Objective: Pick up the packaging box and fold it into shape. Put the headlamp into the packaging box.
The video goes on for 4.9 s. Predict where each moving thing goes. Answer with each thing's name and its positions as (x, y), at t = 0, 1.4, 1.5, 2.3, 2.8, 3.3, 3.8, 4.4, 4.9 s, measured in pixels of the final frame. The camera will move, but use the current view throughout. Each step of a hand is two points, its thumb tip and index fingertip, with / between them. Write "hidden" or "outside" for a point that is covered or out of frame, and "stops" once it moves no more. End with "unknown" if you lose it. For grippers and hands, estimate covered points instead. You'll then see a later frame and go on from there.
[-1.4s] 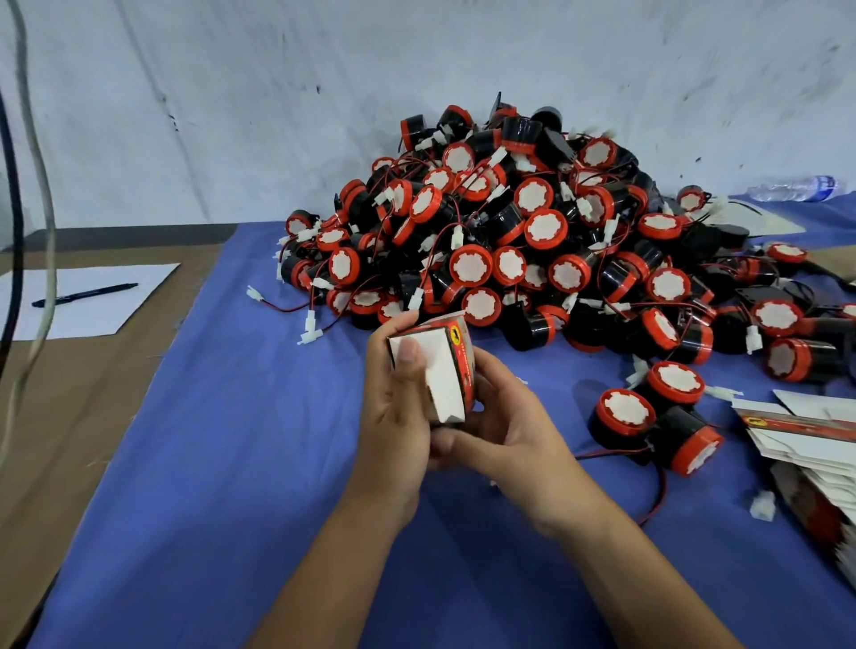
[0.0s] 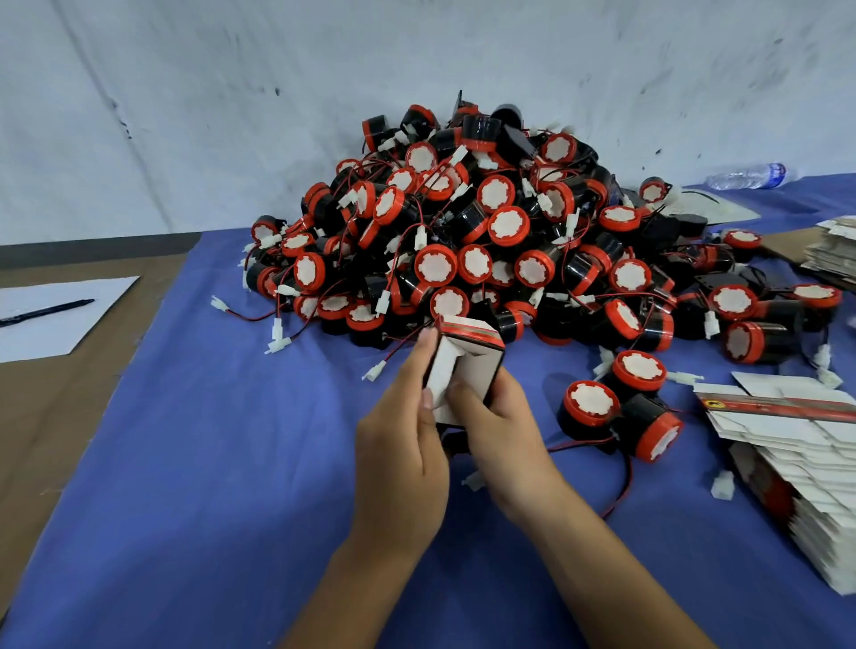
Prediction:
red and white packaging box: (463, 368) (401, 386) (398, 385) (372, 382) (372, 380) (408, 411) (405, 391) (401, 402) (405, 389)
red and black headlamp: hidden hidden hidden (438, 381) (437, 331) (394, 367) (405, 399) (406, 404) (406, 409)
left hand: (417, 384)/(426, 327) (362, 384)/(369, 394) (357, 383)/(361, 384) (332, 384)/(333, 390) (331, 374)/(336, 388) (364, 383)/(382, 386) (383, 371)/(395, 385) (391, 376)/(400, 402) (397, 390)/(404, 388)
right hand: (447, 379)/(430, 366) (454, 372)/(433, 371) (490, 338)/(481, 319) (427, 372)/(470, 383) (449, 362)/(450, 320) (430, 384)/(414, 361) (448, 407)/(441, 414) (399, 389)/(404, 375) (441, 398)/(423, 400)

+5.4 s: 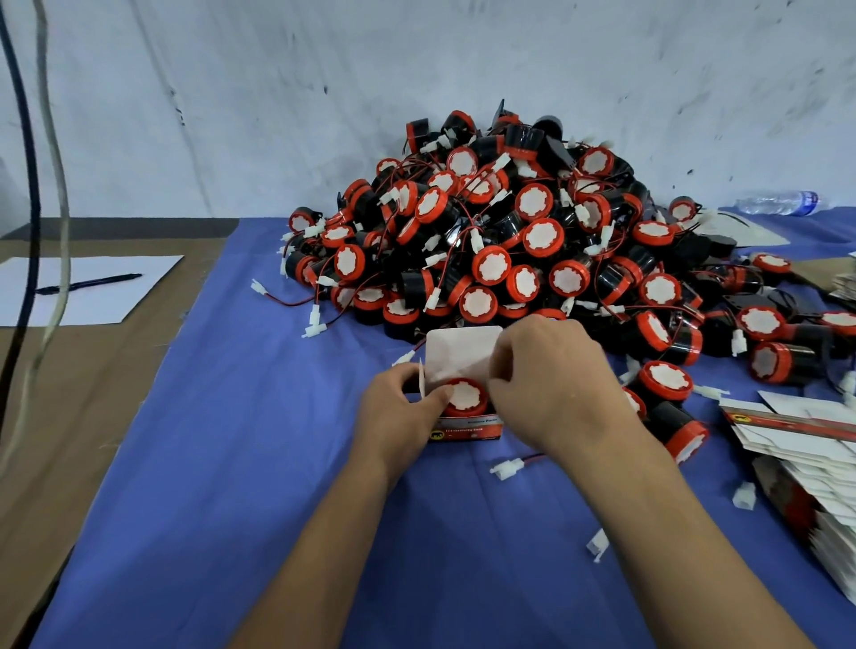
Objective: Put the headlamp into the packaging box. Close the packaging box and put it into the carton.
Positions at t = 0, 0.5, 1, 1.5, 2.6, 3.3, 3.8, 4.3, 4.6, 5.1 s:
red and white packaging box: (461, 384) (450, 376) (449, 372) (455, 363) (474, 391) (456, 407) (452, 410) (449, 408) (442, 404) (449, 403)
left hand: (447, 383)/(447, 376) (456, 386)/(453, 388) (453, 392)/(453, 395) (443, 397)/(449, 400) (456, 392)/(461, 381) (427, 394)/(439, 400) (453, 435)/(442, 391) (452, 436)/(449, 364) (460, 420)/(445, 373) (468, 430)/(447, 362)
right hand: (507, 372)/(499, 376) (475, 378)/(467, 395) (474, 369)/(464, 373) (444, 371)/(435, 400) (499, 361)/(486, 369) (465, 430)/(458, 380) (455, 429)/(450, 383) (473, 397)/(448, 371) (470, 400)/(445, 376) (465, 404)/(450, 378)

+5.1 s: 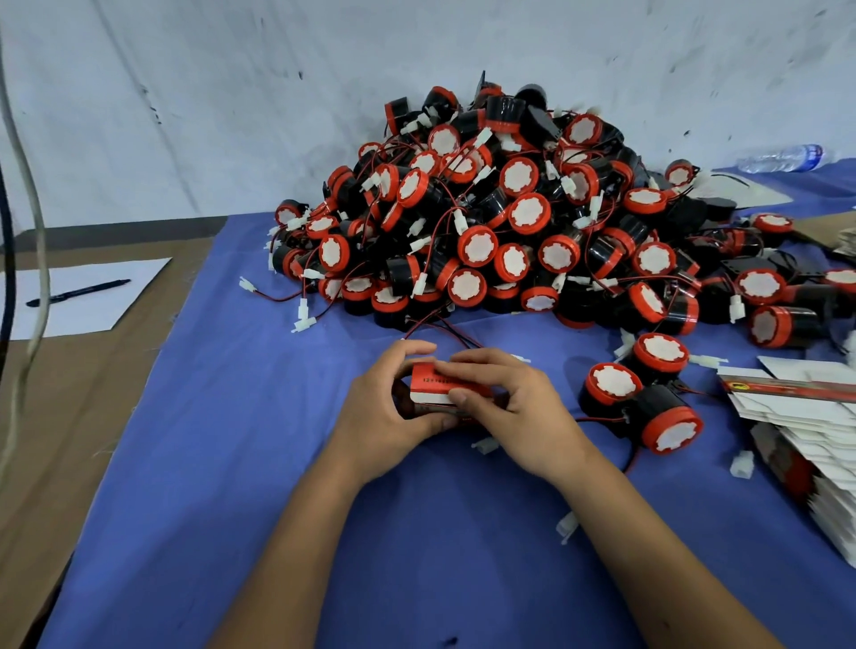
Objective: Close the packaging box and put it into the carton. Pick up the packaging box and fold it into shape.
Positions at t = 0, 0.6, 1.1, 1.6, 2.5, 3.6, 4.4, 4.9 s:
red and white packaging box: (439, 389) (446, 391) (443, 384) (449, 379) outside hidden hidden hidden
red and white packaging box: hidden hidden hidden hidden hidden outside (404, 371) (477, 338)
left hand: (459, 415)/(435, 349) (427, 393)/(431, 383) (442, 405)/(433, 401) (433, 387)/(441, 382) outside (766, 354)/(761, 364) (395, 358)/(388, 343) (482, 410)/(423, 301)
right hand: (454, 389)/(439, 364) (464, 392)/(441, 374) (481, 417)/(447, 381) (471, 374)/(459, 370) outside (848, 352)/(840, 361) (396, 437)/(439, 300) (496, 319)/(450, 322)

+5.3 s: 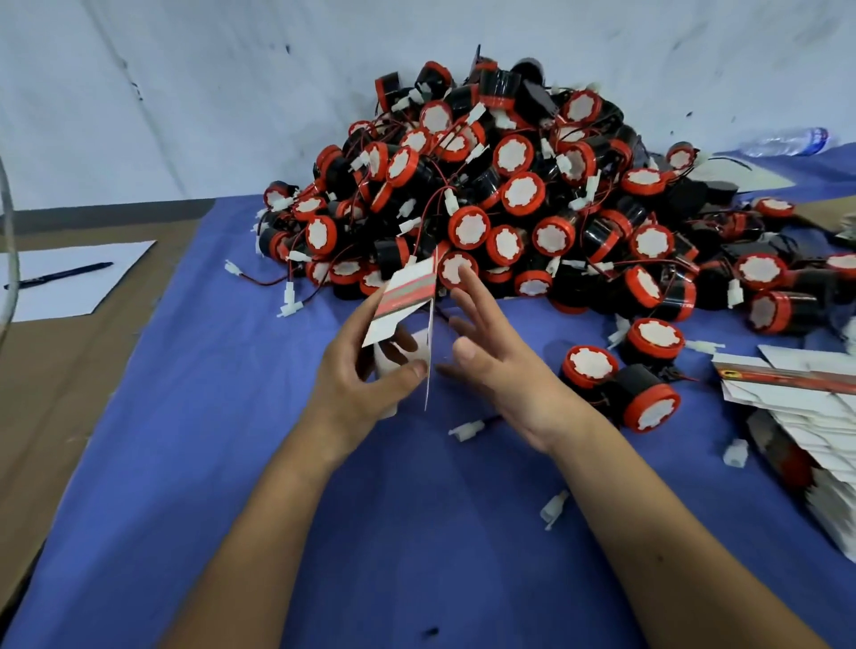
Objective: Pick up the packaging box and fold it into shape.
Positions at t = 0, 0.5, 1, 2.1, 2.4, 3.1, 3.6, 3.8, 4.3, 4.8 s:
red and white packaging box: (405, 321) (431, 350) (436, 362) (412, 391) (415, 385) (413, 355) (431, 341) (416, 348) (399, 354) (429, 330)
left hand: (419, 358)/(408, 291) (446, 382)/(452, 313) (450, 347)/(446, 310) (405, 380)/(440, 314) (425, 361)/(426, 294) (414, 337)/(401, 311) (399, 315)/(417, 284) (405, 328)/(405, 292) (384, 328)/(386, 280) (404, 328)/(424, 284)
right hand: (442, 341)/(457, 268) (425, 361)/(466, 267) (440, 340)/(451, 293) (420, 358)/(417, 326) (435, 337)/(425, 305) (426, 334)/(430, 326) (451, 320)/(439, 282) (438, 325)/(422, 290) (419, 340)/(406, 292) (424, 346)/(437, 280)

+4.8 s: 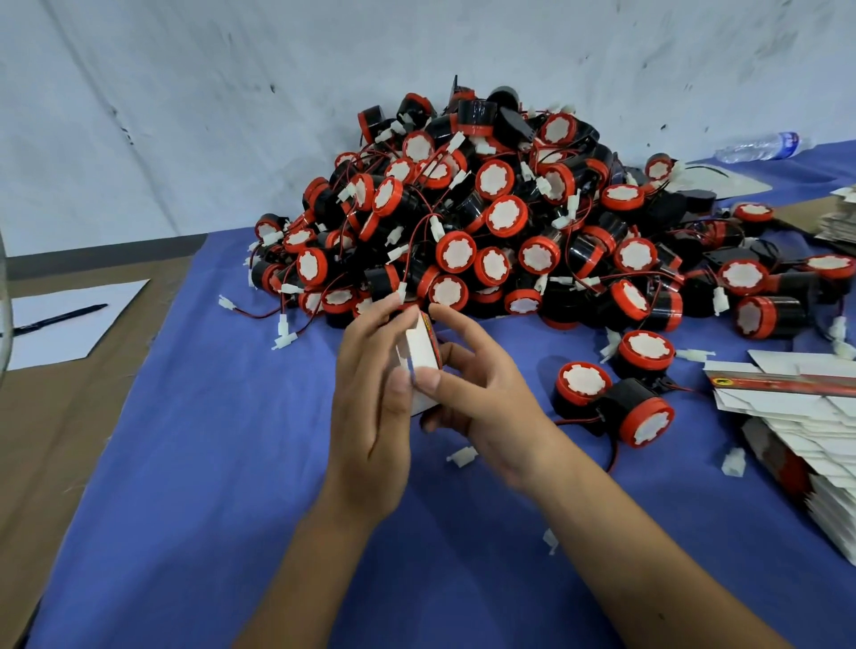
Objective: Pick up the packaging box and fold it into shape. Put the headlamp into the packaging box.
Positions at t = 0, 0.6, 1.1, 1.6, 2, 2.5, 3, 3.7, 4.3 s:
red and white packaging box: (420, 359) (436, 372) (435, 379) (424, 378) (443, 384) (451, 347) (445, 359) (429, 365) (406, 374)
red and black headlamp: (643, 355) (643, 355) (643, 355) (643, 355) (643, 355) (643, 355) (606, 327) (547, 282) (418, 366)
left hand: (395, 359)/(413, 314) (457, 417)/(403, 306) (475, 428)/(422, 328) (456, 426)/(408, 328) (469, 422)/(438, 335) (423, 380)/(419, 351) (431, 390)/(432, 381) (405, 392)/(420, 390) (401, 393)/(405, 375)
right hand: (416, 376)/(425, 308) (427, 374)/(434, 327) (429, 380)/(436, 326) (438, 375)/(437, 327) (440, 393)/(443, 345) (429, 418)/(423, 393) (597, 346)/(623, 333) (517, 302)/(555, 248) (419, 386)/(426, 340)

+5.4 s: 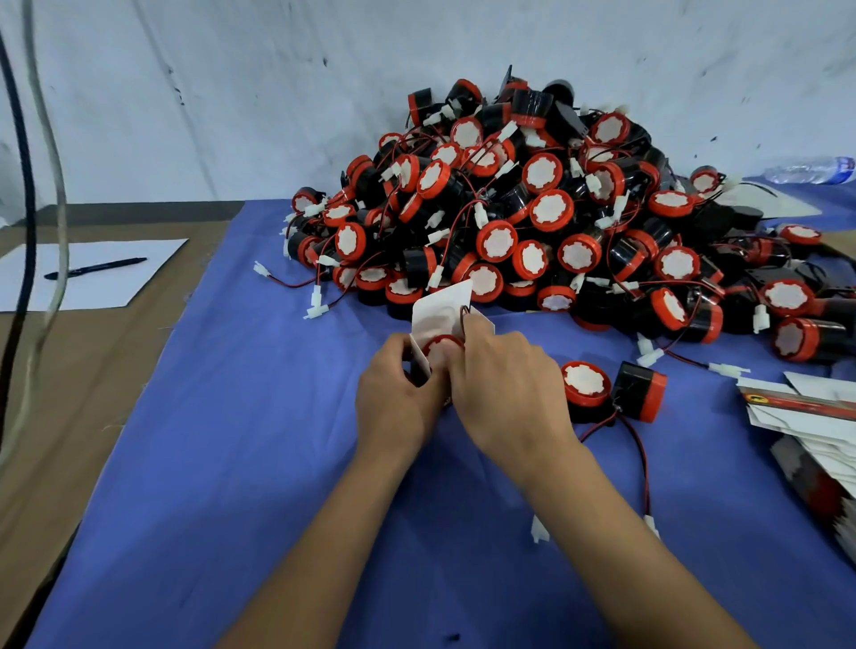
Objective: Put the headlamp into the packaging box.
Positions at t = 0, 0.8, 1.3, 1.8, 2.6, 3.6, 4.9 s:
red and white packaging box: (441, 335) (456, 349) (460, 347) (456, 347) (448, 337) (474, 362) (470, 352)
red and black headlamp: (443, 352) hidden hidden (454, 363) hidden (476, 373) hidden
left hand: (448, 345)/(432, 356) (476, 402)/(461, 353) (457, 355)/(450, 346) (462, 357)/(450, 346) (454, 367)/(452, 349) (474, 361)/(459, 353) (463, 385)/(451, 365)
right hand: (465, 347)/(472, 334) (466, 347)/(478, 350) (476, 356)/(472, 365) (478, 342)/(476, 349) (461, 346)/(464, 332) (499, 340)/(484, 323) (460, 360)/(459, 361)

